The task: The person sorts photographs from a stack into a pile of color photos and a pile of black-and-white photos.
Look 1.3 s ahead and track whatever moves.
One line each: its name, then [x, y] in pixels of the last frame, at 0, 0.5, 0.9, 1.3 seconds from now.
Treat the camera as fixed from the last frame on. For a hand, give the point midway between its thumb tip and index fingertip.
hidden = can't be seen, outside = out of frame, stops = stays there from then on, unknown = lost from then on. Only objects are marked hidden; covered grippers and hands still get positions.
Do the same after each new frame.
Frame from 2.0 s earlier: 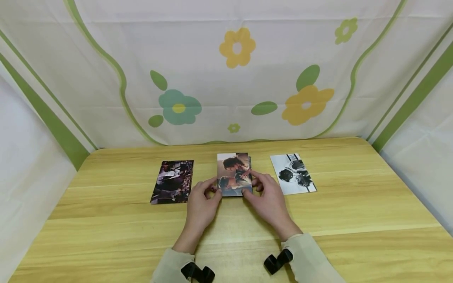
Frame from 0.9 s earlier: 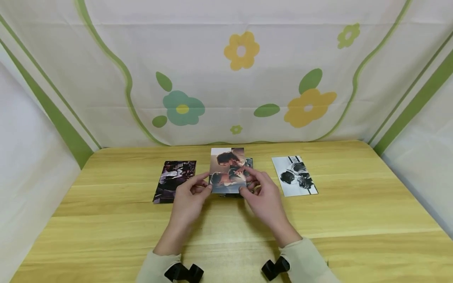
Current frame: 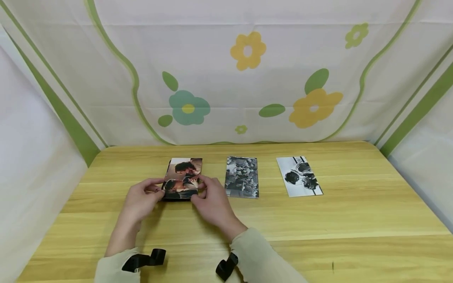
right hand: [195, 187] [189, 190] [191, 191] [222, 185]

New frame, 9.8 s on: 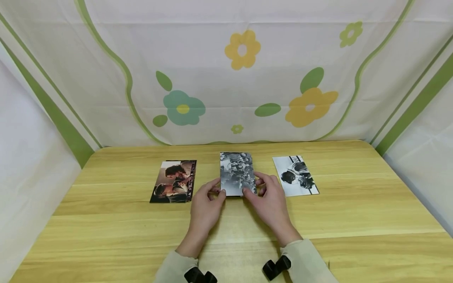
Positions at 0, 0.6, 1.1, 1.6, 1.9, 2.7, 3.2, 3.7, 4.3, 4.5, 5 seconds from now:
black-and-white crowd photo: [237, 174] [238, 166] [240, 166] [268, 166] [288, 166] [296, 175] stops
left hand: [223, 187] [220, 179] [223, 178] [254, 176] [274, 176] [288, 184] [285, 186] [281, 186] [239, 189] [229, 190] [223, 189]
right hand: [249, 181] [251, 174] [254, 173] [282, 170] [302, 170] [314, 178] [314, 181] [313, 169] [263, 176] [257, 181] [252, 185]

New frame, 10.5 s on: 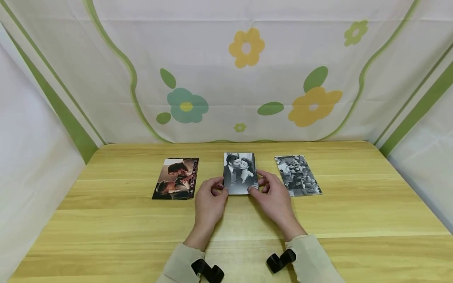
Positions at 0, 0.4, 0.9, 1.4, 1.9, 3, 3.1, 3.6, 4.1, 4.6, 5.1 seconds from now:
black-and-white photo of an embracing couple: [241, 174] [240, 174] [240, 173] [240, 174] [240, 174] [252, 167] [255, 166] [275, 163] [287, 162] [296, 170] [296, 174]
left hand: [225, 186] [225, 186] [224, 186] [225, 186] [224, 186] [236, 177] [241, 175] [262, 174] [276, 172] [286, 179] [289, 184]
right hand: [254, 179] [254, 180] [254, 179] [254, 179] [253, 180] [267, 172] [271, 170] [292, 167] [307, 166] [314, 171] [315, 177]

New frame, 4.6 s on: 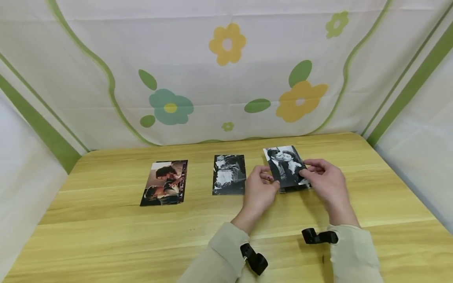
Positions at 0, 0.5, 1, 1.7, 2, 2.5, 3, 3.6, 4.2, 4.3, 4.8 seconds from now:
left hand: [277, 177] [279, 181] [279, 184] [261, 182] [230, 185] [208, 190] [206, 191] stops
right hand: [303, 167] [305, 173] [305, 175] [282, 167] [259, 171] [252, 174] [251, 175] [248, 180] stops

